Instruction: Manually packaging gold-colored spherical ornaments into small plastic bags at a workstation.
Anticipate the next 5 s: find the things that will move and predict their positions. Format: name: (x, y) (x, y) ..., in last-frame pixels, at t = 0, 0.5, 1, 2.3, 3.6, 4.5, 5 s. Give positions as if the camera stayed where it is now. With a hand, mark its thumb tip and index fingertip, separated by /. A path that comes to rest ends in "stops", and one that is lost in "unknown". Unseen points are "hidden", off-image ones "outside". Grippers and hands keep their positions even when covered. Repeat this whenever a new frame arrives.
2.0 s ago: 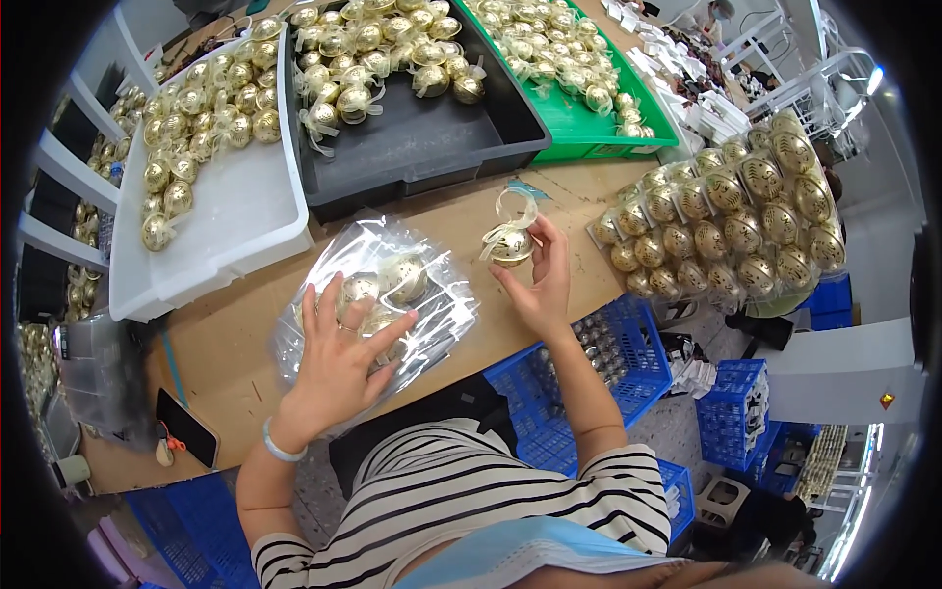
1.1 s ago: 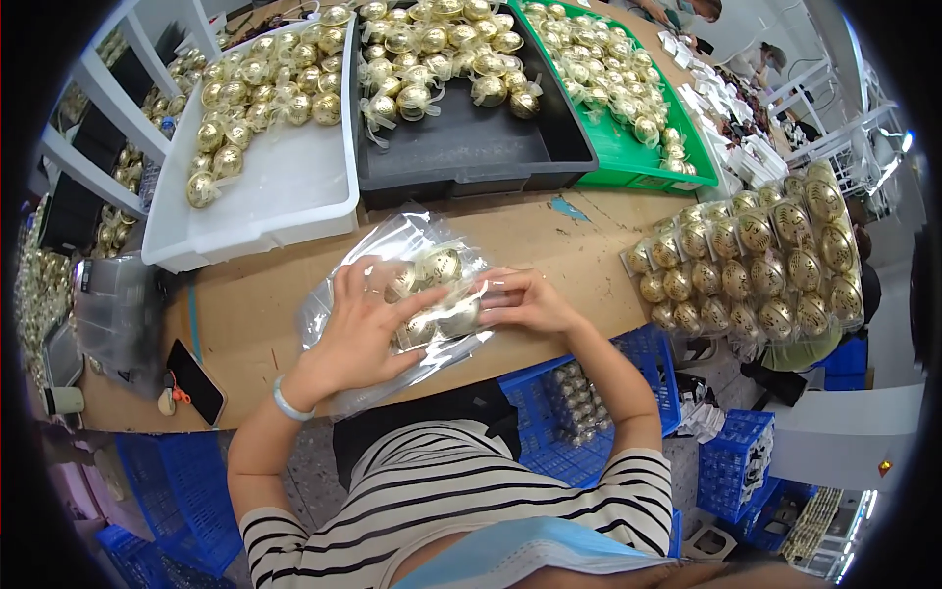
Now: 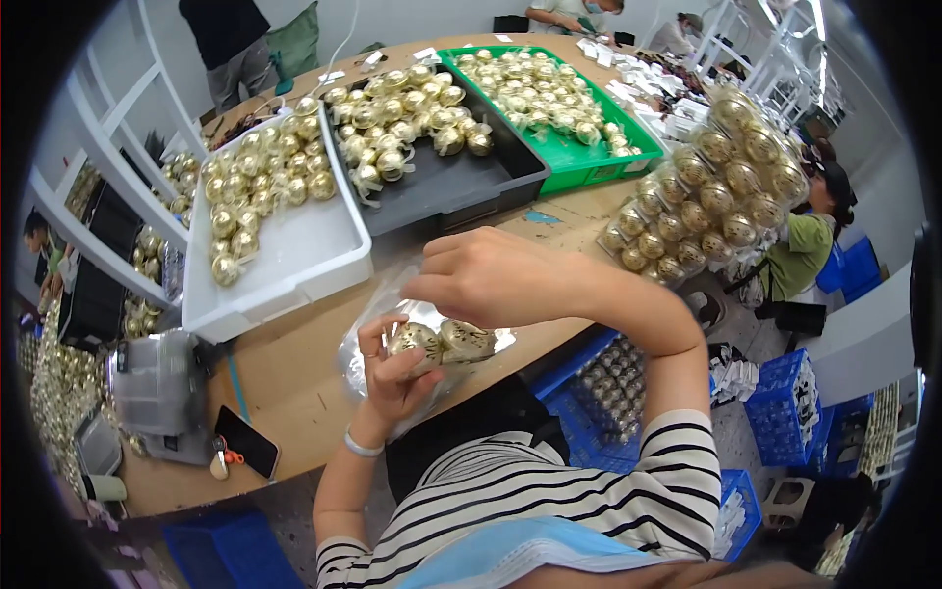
clear plastic bag of gold ornaments: (439, 339) (433, 335) (432, 333) (443, 335) (479, 326) (622, 294) (620, 288)
left hand: (446, 376)/(418, 351) (442, 364)/(413, 340) (426, 365)/(378, 326) (411, 338)/(402, 318) (432, 338)/(412, 338) (408, 339)/(378, 295) (387, 308)/(381, 302)
right hand: (441, 305)/(422, 284) (473, 293)/(457, 242) (478, 331)/(444, 309) (479, 348)/(471, 325) (474, 316)/(450, 264) (645, 296)/(639, 294) (618, 306)/(653, 296)

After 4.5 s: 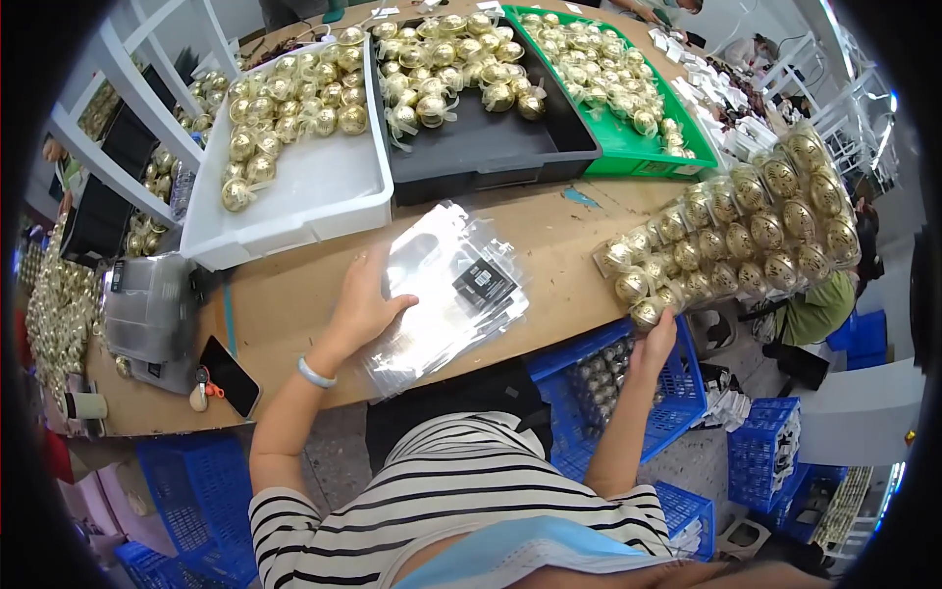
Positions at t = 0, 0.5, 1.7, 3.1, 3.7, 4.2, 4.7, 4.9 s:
clear plastic bag: (449, 294) (434, 304) (441, 314) (444, 271) (430, 290) (427, 281) (374, 293) (351, 286)
left hand: (414, 296)/(391, 245) (398, 261)/(393, 253) (443, 364)/(446, 310) (371, 335)/(354, 325) (349, 384)/(337, 341) (331, 332)/(336, 334) (408, 384)/(333, 409) (395, 349)/(342, 399)
right hand: (666, 304)/(660, 301) (639, 310)/(677, 309) (491, 339)/(495, 337) (454, 369)/(477, 241) (428, 382)/(410, 308) (409, 328)/(414, 319) (387, 343)/(377, 320) (402, 331)/(394, 322)

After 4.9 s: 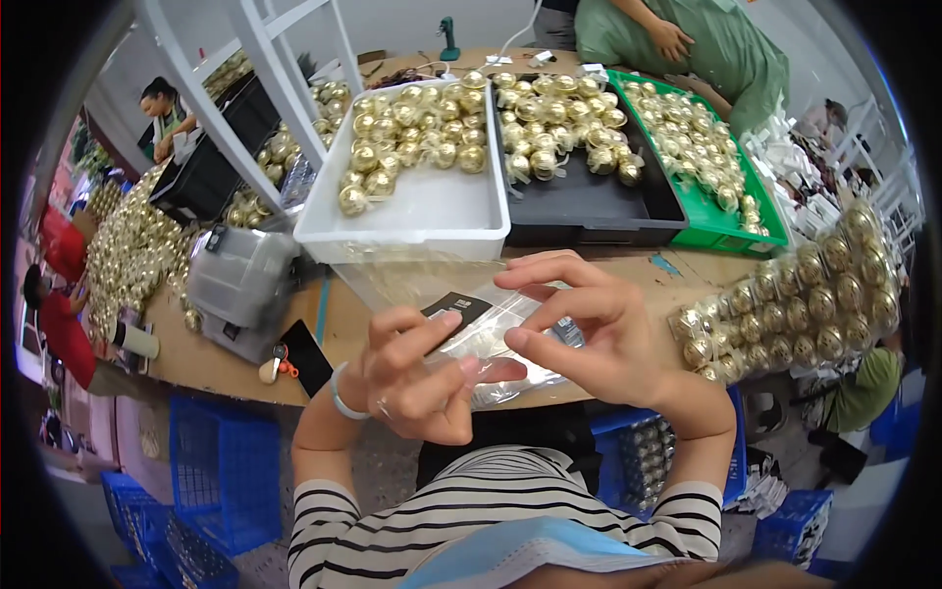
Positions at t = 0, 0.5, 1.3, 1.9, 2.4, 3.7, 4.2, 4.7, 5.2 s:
clear plastic bag: (449, 309) (470, 357) (509, 354) (512, 364) (512, 364) (527, 351) (526, 347) (512, 336) (519, 347)
gold ball ornament: hidden hidden hidden hidden hidden hidden (512, 184) (620, 263) (643, 286)
left hand: (501, 362)/(449, 394) (520, 423)/(460, 429) (433, 347)/(413, 342) (389, 192)/(369, 184) (418, 118)/(410, 100) (487, 373)/(489, 312) (502, 380)/(521, 340) (529, 398)/(534, 334) (502, 378)/(489, 314)
right hand: (515, 345)/(512, 336) (514, 386)/(483, 343) (440, 141)/(441, 110) (436, 120)/(429, 116) (541, 144)/(535, 132) (464, 172)/(457, 162) (517, 221)/(515, 159) (590, 291)/(628, 242) (624, 315)/(639, 290)

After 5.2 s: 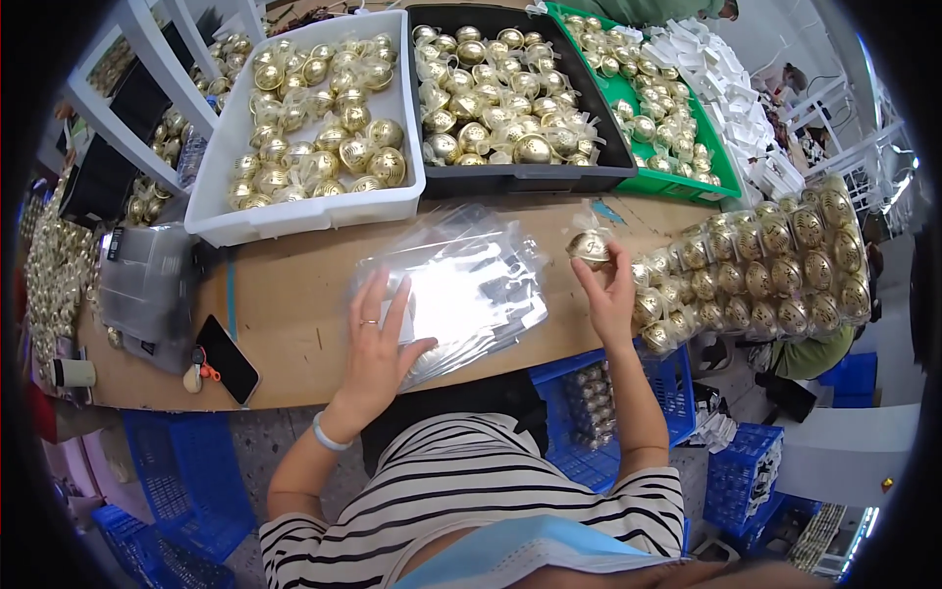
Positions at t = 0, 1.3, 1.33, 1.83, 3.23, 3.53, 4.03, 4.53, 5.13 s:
gold ball ornament: (590, 249) (400, 278) stops
gold ball ornament: hidden (388, 165) (385, 165) (495, 183) (488, 322) (420, 332) hidden hidden hidden
gold ball ornament: hidden hidden hidden hidden hidden (568, 150) (568, 150) (551, 185) (572, 265)
left hand: (432, 349)/(409, 282) (438, 358)/(442, 301) (440, 357)/(443, 300) (438, 355)/(439, 300) (437, 353)/(427, 285) (442, 352)/(443, 297) (447, 349)/(455, 303) (445, 352)/(454, 304) (445, 349)/(454, 289)
right hand: (564, 272)/(581, 243) (414, 161)/(395, 150) (404, 165)/(386, 159) (516, 159)/(493, 140) (511, 331)/(492, 293) (443, 333)/(432, 304) (552, 168)/(565, 166) (588, 173)/(551, 151) (562, 288)/(576, 240)

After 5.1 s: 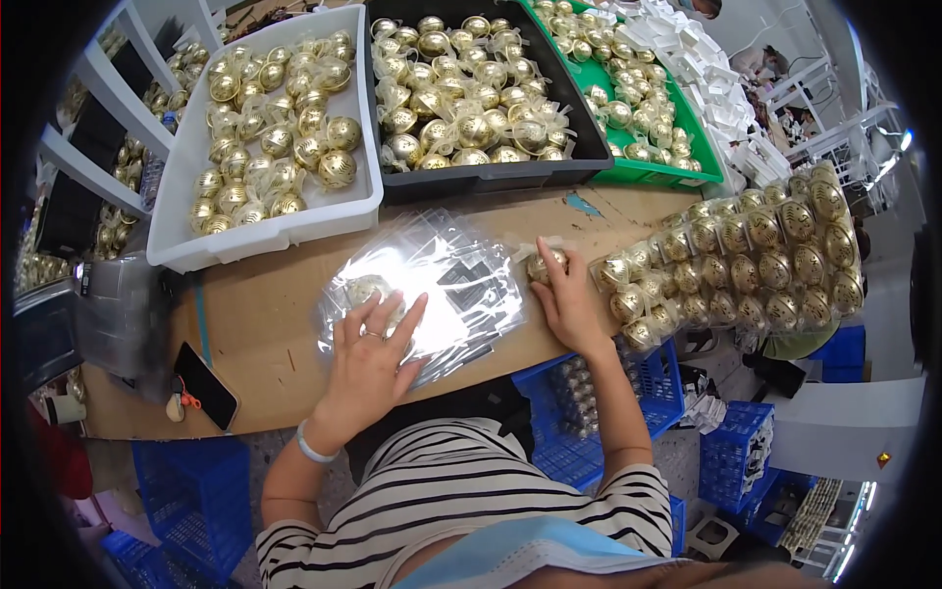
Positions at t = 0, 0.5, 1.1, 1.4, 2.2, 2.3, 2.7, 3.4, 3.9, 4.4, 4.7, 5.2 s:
gold ball ornament: (546, 267) (429, 287) (417, 287) stops
gold ball ornament: (530, 137) (530, 137) (530, 137) (538, 121) (458, 310) (452, 315) (435, 330) stops
gold ball ornament: hidden hidden hidden hidden hidden hidden hidden hidden (573, 207) (552, 287) (547, 273) (543, 267)
left hand: (420, 361)/(423, 301) (412, 363)/(432, 311) (415, 363)/(438, 312) (418, 364)/(438, 313) (414, 364)/(430, 310) (411, 365)/(428, 314) (411, 362)/(443, 328) (416, 361)/(450, 327) (418, 358)/(450, 321) (441, 355)/(448, 313) (437, 350)/(445, 299) (440, 352)/(442, 285)
right hand: (539, 287)/(550, 237) (447, 321)/(431, 270) (532, 159)/(562, 143) (527, 143)/(563, 111) (474, 328)/(457, 282) (470, 334)/(448, 296) (513, 296)/(496, 279) (601, 156)/(603, 155) (541, 232)/(561, 194) (532, 292)/(583, 242) (530, 295)/(555, 258) (533, 282)/(551, 245)

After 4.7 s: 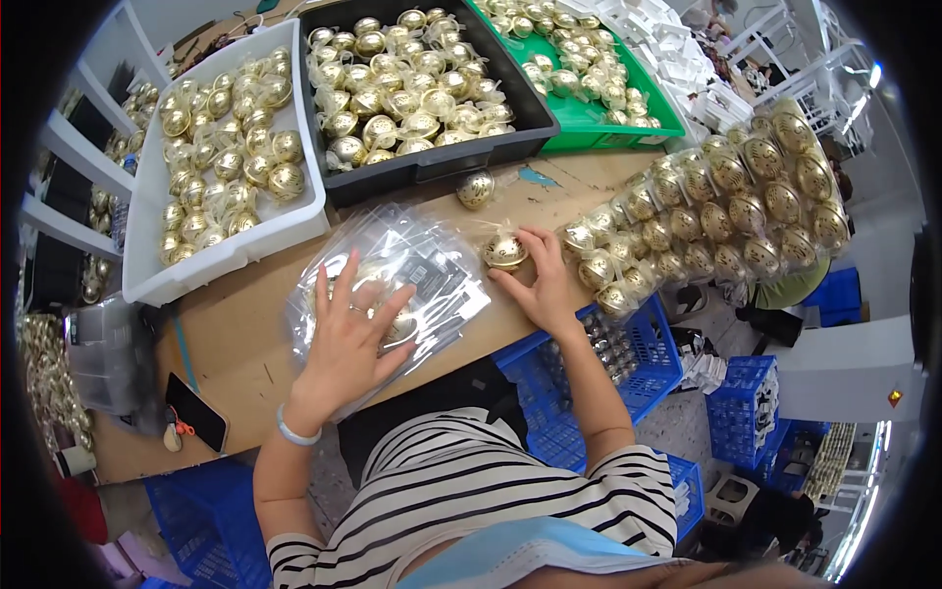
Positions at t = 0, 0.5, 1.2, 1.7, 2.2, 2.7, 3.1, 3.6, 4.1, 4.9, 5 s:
clear plastic bag: (386, 299) (383, 298) (385, 296) (386, 293) (388, 291) (390, 296) (397, 300) (374, 320) (390, 330) (380, 315) (399, 325)
gold ball ornament: (505, 250) (499, 245) (418, 264) (416, 258) (416, 258) (416, 258) (408, 260) (349, 311) hidden hidden hidden
gold ball ornament: (475, 190) (475, 190) (475, 190) (484, 189) (520, 234) (485, 260) (433, 300) (409, 313) hidden hidden hidden
left hand: (406, 343)/(405, 291) (409, 345)/(399, 277) (413, 347)/(429, 297) unknown
right hand: (496, 275)/(516, 235) (497, 263)/(510, 222) (440, 274)/(434, 245) (471, 184)/(496, 166) (551, 219)/(517, 200) (481, 289)/(487, 240) (464, 298)/(444, 268) (442, 361)/(402, 313) (391, 268)/(368, 244) (449, 335)/(405, 279) (456, 342)/(412, 269)

